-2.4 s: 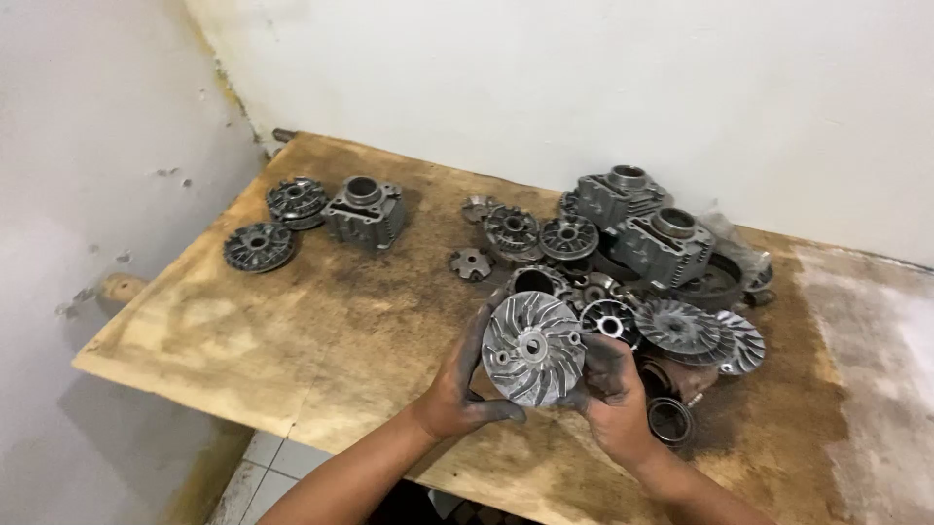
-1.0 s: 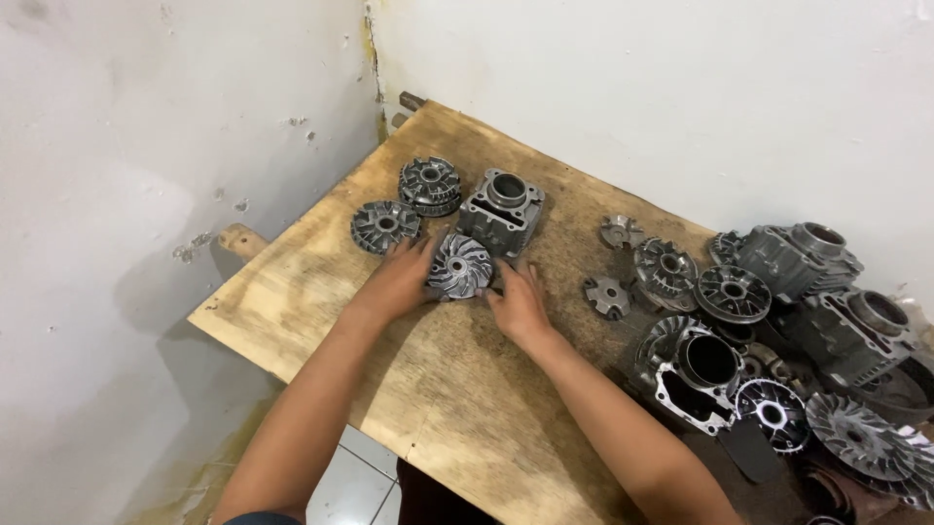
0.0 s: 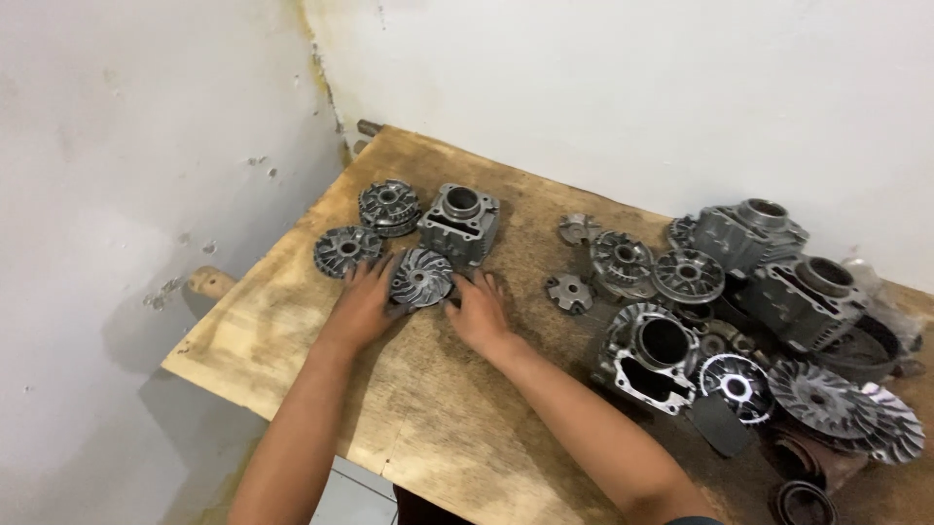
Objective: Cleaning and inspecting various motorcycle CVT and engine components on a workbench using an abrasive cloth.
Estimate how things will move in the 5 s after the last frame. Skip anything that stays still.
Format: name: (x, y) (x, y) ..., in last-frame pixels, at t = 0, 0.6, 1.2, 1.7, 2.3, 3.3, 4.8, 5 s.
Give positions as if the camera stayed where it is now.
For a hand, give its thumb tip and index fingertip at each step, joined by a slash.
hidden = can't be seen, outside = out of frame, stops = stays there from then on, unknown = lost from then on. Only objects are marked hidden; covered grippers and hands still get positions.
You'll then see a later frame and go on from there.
large silver finned pulley disc: (819, 397) (819, 397) (819, 397) (819, 397) (819, 405) (829, 400) (644, 385) (646, 396)
dark gray abrasive cloth: (719, 424) (719, 424) (719, 424) (719, 424) (719, 424) (719, 424) (776, 427) (732, 405)
left hand: (408, 313)/(400, 254) (558, 393)/(553, 327) (757, 510)/(749, 458) (753, 505)/(764, 461) (824, 456)/(819, 380) (822, 379)/(822, 338) (620, 355)/(649, 340) (620, 366)/(662, 362)
right hand: (447, 304)/(456, 278) (595, 390)/(593, 339) (792, 496)/(791, 475) (806, 486)/(801, 467) (859, 463)/(915, 401) (834, 450)/outside (765, 427)/(775, 431) (738, 439)/(744, 435)

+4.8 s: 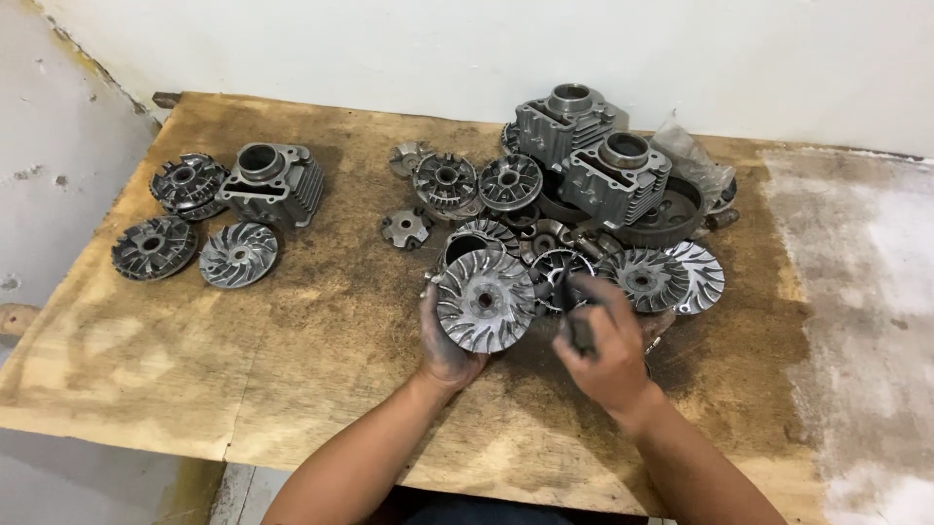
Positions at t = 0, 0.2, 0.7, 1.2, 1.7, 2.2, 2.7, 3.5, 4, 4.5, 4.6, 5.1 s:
large silver finned pulley disc: (485, 300) (491, 309) (476, 303) (478, 308) (476, 310) (471, 304) (490, 319) (489, 324) (494, 329) (506, 333) stops
dark gray abrasive cloth: (575, 309) (526, 302) (525, 307) (530, 307) (532, 313) (551, 313) (529, 305) (536, 305) (530, 302) (522, 309) (546, 286) (533, 289)
left hand: (427, 282)/(466, 258) (434, 292)/(484, 276) (413, 282)/(470, 263) (414, 287)/(466, 266) (415, 290)/(459, 272) (414, 285)/(461, 269) (430, 295)/(480, 284) (434, 295)/(485, 288) (434, 345)/(460, 299) (455, 346)/(470, 305) (446, 298)/(496, 293) (453, 334)/(495, 300)
right hand: (562, 313)/(568, 315) (528, 333)/(529, 329) (544, 340)/(527, 323) (547, 335)/(530, 321) (549, 340)/(531, 326) (564, 332)/(553, 322) (551, 335)/(530, 319) (559, 348)/(537, 312) (544, 355)/(531, 314) (533, 363)/(521, 313) (544, 348)/(537, 292) (531, 359)/(525, 295)

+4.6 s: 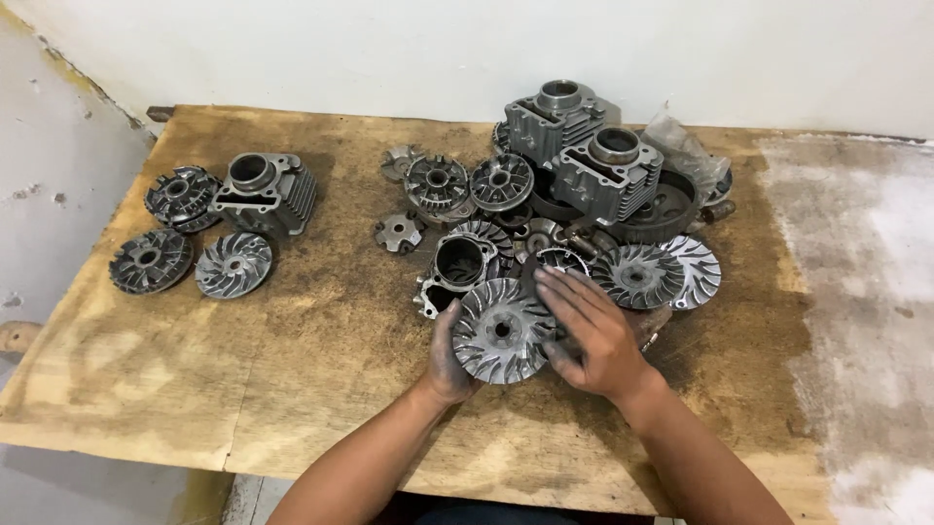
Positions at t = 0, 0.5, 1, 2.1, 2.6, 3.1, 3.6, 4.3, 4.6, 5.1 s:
large silver finned pulley disc: (502, 330) (508, 330) (510, 331) (513, 332) (509, 327) (508, 328) (507, 323) (478, 298) (478, 300) (456, 289)
dark gray abrasive cloth: (540, 281) (527, 284) (509, 282) (489, 296) (483, 300) (473, 315) (459, 333) (457, 352) (451, 344) (454, 337)
left hand: (445, 295)/(495, 289) (452, 331)/(493, 296) (458, 291)/(506, 283) (456, 288)/(509, 284) (453, 288)/(501, 280) (456, 288)/(506, 289) (456, 290)/(506, 308) (422, 282)/(475, 275) (425, 303)/(454, 265) (396, 277)/(449, 253)
right hand: (543, 343)/(534, 287) (530, 355)/(523, 291) (507, 360)/(506, 293) (485, 373)/(485, 309) (480, 381)/(480, 317) (472, 396)/(471, 332) (468, 413)/(459, 350) (478, 418)/(460, 371) (459, 412)/(455, 355) (465, 404)/(457, 351)

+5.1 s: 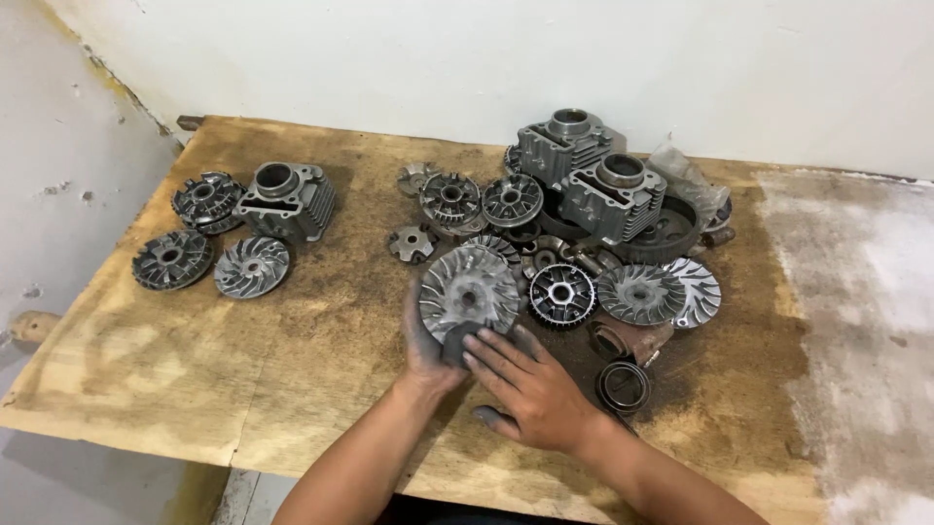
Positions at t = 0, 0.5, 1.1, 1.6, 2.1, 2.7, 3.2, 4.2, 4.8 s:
large silver finned pulley disc: (468, 298) (473, 300) (484, 304) (493, 311) (499, 318) (513, 331) (518, 338) stops
dark gray abrasive cloth: (466, 344) (477, 324) (492, 304) (507, 297) (510, 298) (524, 280) (516, 282) (498, 293) (496, 297)
left hand: (413, 283)/(463, 264) (419, 286)/(465, 261) (434, 291)/(471, 271) (448, 298)/(490, 276) (446, 299)/(487, 286) (473, 294)/(516, 290) (490, 307)/(525, 312) (475, 293)/(522, 292) (474, 288)/(518, 290)
right hand: (473, 411)/(468, 358) (476, 401)/(479, 340) (483, 390)/(493, 321) (502, 385)/(507, 312) (490, 398)/(506, 311) (506, 371)/(522, 287) (495, 369)/(513, 289) (482, 380)/(496, 306) (481, 390)/(496, 310)

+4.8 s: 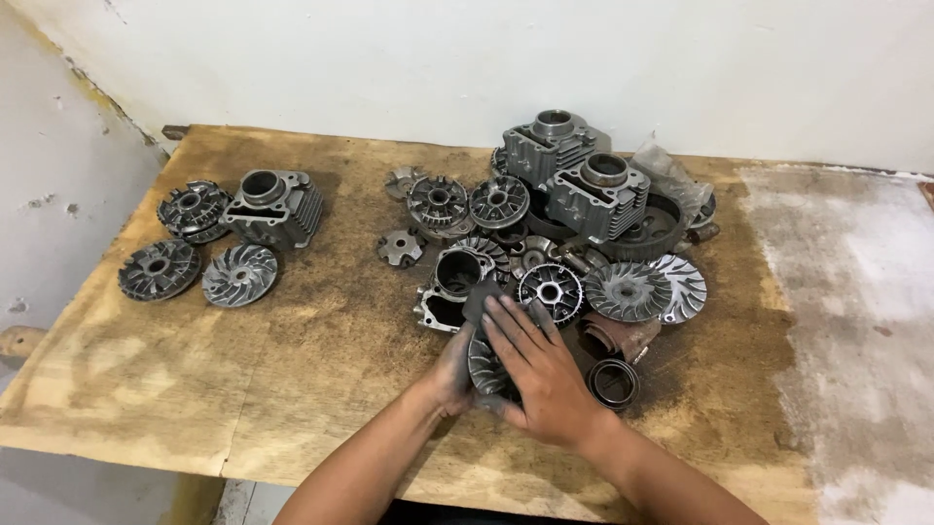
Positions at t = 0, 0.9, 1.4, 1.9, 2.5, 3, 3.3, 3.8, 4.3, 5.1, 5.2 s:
large silver finned pulley disc: (506, 347) (497, 349) (492, 344) (492, 338) (481, 322) (460, 308) (462, 306) (455, 304) (457, 304) (497, 339) (497, 339)
dark gray abrasive cloth: (485, 303) (477, 320) (482, 338) (462, 352) (457, 360) (474, 336) (461, 345) (470, 336) (485, 319) (497, 289) (494, 292)
left hand: (462, 295)/(507, 295) (457, 290)/(506, 304) (464, 292)/(507, 319) (463, 291)/(499, 321) (439, 292)/(474, 290) (413, 292)/(449, 271) (413, 293)/(444, 278) (407, 292)/(434, 278) (402, 296)/(439, 273) (455, 306)/(495, 310) (458, 307)/(492, 314)
right hand: (472, 397)/(484, 316) (470, 419)/(474, 338) (473, 433)/(468, 349) (474, 442)/(464, 365) (467, 444)/(454, 372) (476, 418)/(470, 347) (467, 430)/(460, 359) (469, 415)/(469, 350) (475, 407)/(484, 331) (477, 379)/(495, 305) (477, 385)/(491, 307)

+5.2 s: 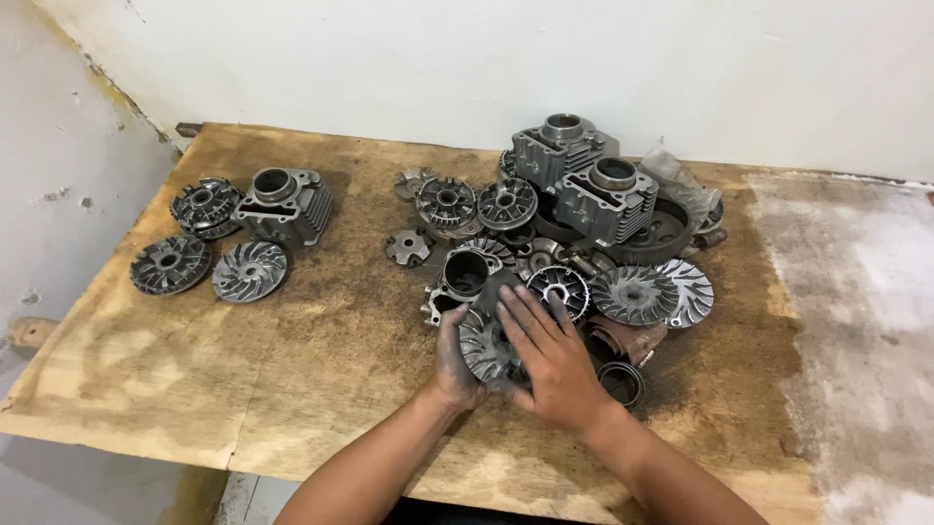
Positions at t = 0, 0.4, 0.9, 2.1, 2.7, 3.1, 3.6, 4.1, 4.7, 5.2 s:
large silver finned pulley disc: (504, 338) (507, 339) (510, 338) (521, 348) (520, 347) (520, 351) (520, 346) (520, 347) (509, 343) (510, 339)
dark gray abrasive cloth: (502, 292) (508, 289) (515, 293) (523, 314) (534, 303) (535, 307) (540, 308) (531, 317) (530, 307) (544, 301)
left hand: (466, 306)/(498, 313) (469, 306)/(507, 313) (471, 306)/(498, 309) (541, 362)/(552, 324) (517, 360)/(534, 328) (517, 357)/(535, 329) (511, 373)/(543, 323) (532, 385)/(543, 358) (523, 349)/(533, 325) (524, 345)/(529, 319)
right hand: (483, 383)/(498, 306) (483, 373)/(506, 299) (489, 372)/(513, 302) (529, 376)/(522, 318) (543, 355)/(541, 307) (541, 358)/(542, 310) (533, 343)/(541, 301) (548, 333)/(540, 320) (528, 355)/(537, 324) (542, 341)/(560, 307)

